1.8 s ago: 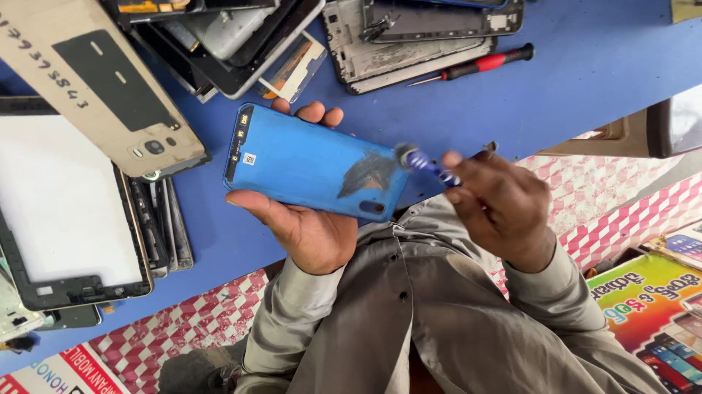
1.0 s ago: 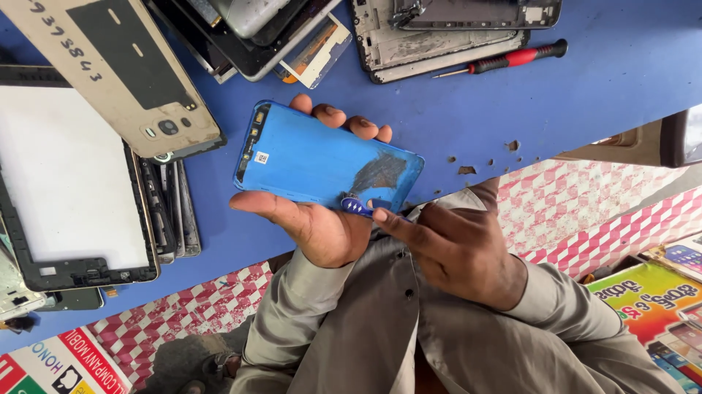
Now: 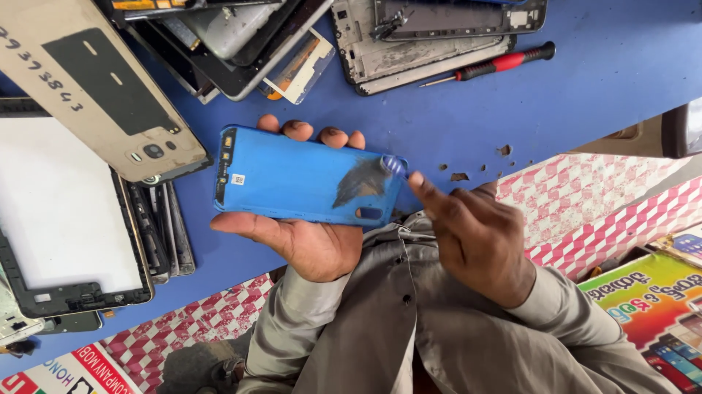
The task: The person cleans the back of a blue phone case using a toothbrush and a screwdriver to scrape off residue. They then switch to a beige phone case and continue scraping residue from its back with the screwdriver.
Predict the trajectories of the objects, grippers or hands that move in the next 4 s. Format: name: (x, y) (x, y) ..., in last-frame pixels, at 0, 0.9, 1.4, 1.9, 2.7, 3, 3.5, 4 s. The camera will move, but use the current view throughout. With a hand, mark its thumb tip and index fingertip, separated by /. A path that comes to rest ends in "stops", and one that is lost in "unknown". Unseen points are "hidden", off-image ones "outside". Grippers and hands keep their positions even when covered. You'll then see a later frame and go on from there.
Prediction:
blue phone back cover: (309, 176) (312, 177) (309, 177) (316, 178) (306, 202) (306, 218) (317, 243) (323, 268)
pink, white and blue toothbrush: (430, 194) (417, 202) (437, 196) (402, 223) (418, 237) (431, 229) (447, 220) (443, 248)
left hand: (210, 228)/(281, 137) (215, 227)/(283, 137) (212, 221)/(280, 137) (219, 227)/(291, 142) (216, 270)/(274, 159) (207, 297)/(275, 178) (226, 339)/(294, 204) (250, 379)/(294, 244)
right hand: (442, 211)/(414, 174) (429, 215)/(402, 183) (444, 209)/(421, 181) (398, 229)/(372, 214) (427, 253)/(399, 229) (431, 233)/(427, 209) (448, 223)/(447, 204) (439, 254)/(433, 235)

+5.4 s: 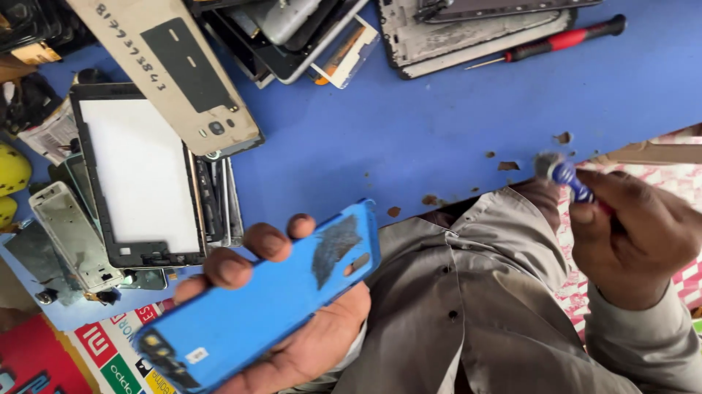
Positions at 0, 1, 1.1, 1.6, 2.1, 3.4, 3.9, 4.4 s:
blue phone back cover: (263, 298) (346, 235) (353, 233) (350, 222) (321, 205) (405, 172) (419, 173) (432, 169)
pink, white and blue toothbrush: (590, 199) (464, 219) (436, 253) (451, 247) (660, 123) (508, 41) (511, 35) (516, 31)
left hand: (213, 391)/(210, 298) (261, 321)/(313, 198) (269, 320)/(322, 197) (264, 306)/(322, 182) (285, 278)/(223, 187) (422, 214)/(339, 131) (439, 211)/(357, 132) (450, 210)/(367, 142)
right hand: (574, 194)/(582, 173) (457, 239)/(473, 226) (447, 260)/(466, 244) (468, 251)/(485, 241) (664, 128)/(685, 105) (577, 56)/(617, 11) (604, 47)/(623, 22) (580, 57)/(657, 7)

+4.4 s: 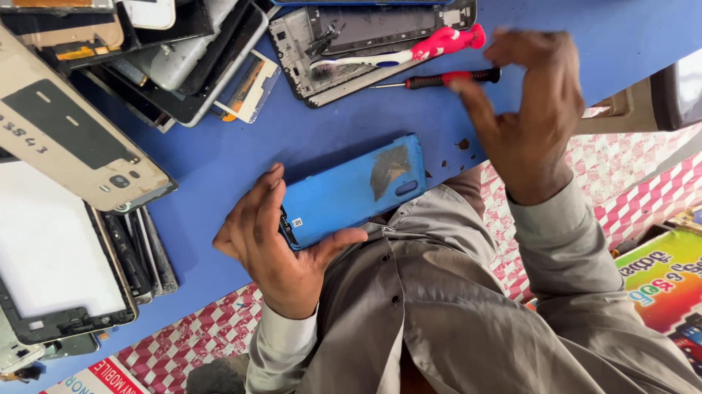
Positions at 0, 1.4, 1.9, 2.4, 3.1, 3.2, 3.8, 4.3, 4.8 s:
blue phone back cover: (351, 190) (356, 177) (352, 178) (356, 176) (356, 176) (356, 176) (356, 176) (356, 176) (361, 171)
red and black screwdriver: (439, 80) (519, 181) (519, 169) (545, 191) (529, 175) (554, 178) (493, 177) (664, 208) (462, 149)
left hand: (367, 232)/(276, 182) (380, 224)/(333, 183) (384, 230)/(342, 201) (378, 240)/(346, 213) (379, 231)/(336, 196) (375, 228)/(336, 191) (362, 209)/(327, 172) (364, 198)/(331, 162) (365, 194)/(330, 162)
right hand: (454, 84)/(500, 44) (520, 186)/(524, 177) (508, 173)/(514, 183) (544, 195)/(532, 201) (520, 179)/(510, 159) (553, 187)/(542, 165) (480, 192)/(481, 169) (683, 215)/(673, 234) (521, 156)/(430, 137)

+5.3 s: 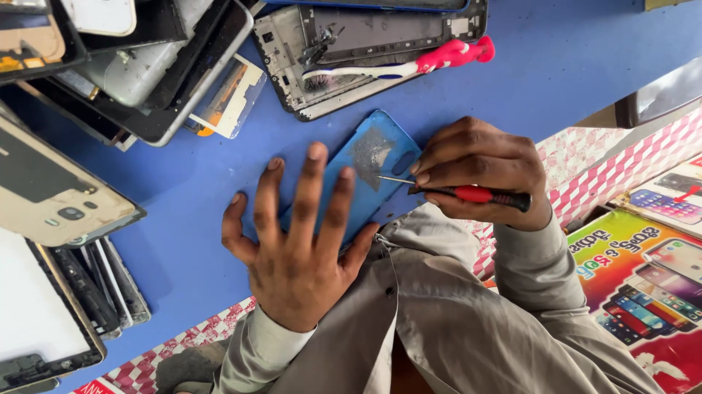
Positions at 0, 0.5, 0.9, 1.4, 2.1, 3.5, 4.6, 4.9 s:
right hand: (419, 192)/(428, 178) (423, 175)/(424, 175) (424, 174)/(421, 174) (430, 165)/(427, 171) (430, 171)/(428, 175) (434, 169)/(431, 176) (430, 175)/(431, 178) (429, 176)/(430, 179)

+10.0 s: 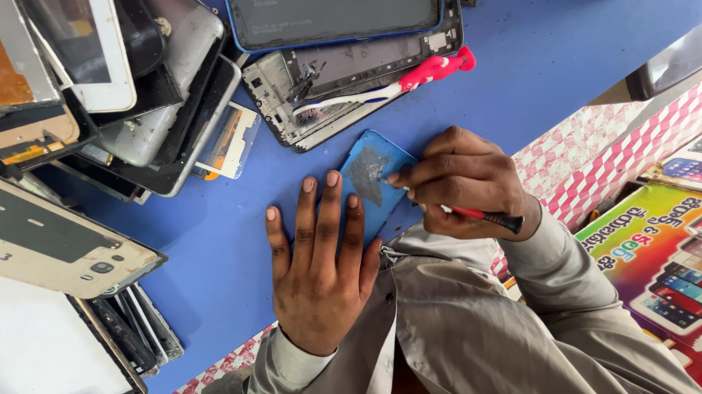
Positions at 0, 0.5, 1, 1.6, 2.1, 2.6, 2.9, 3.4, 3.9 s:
right hand: (423, 191)/(422, 196) (426, 187)/(421, 190) (425, 184)/(422, 196) (427, 189)/(425, 196) (422, 194)/(423, 202) (426, 195)/(428, 204) (427, 195)/(426, 204) (427, 194)/(428, 198) (436, 180)/(434, 187)

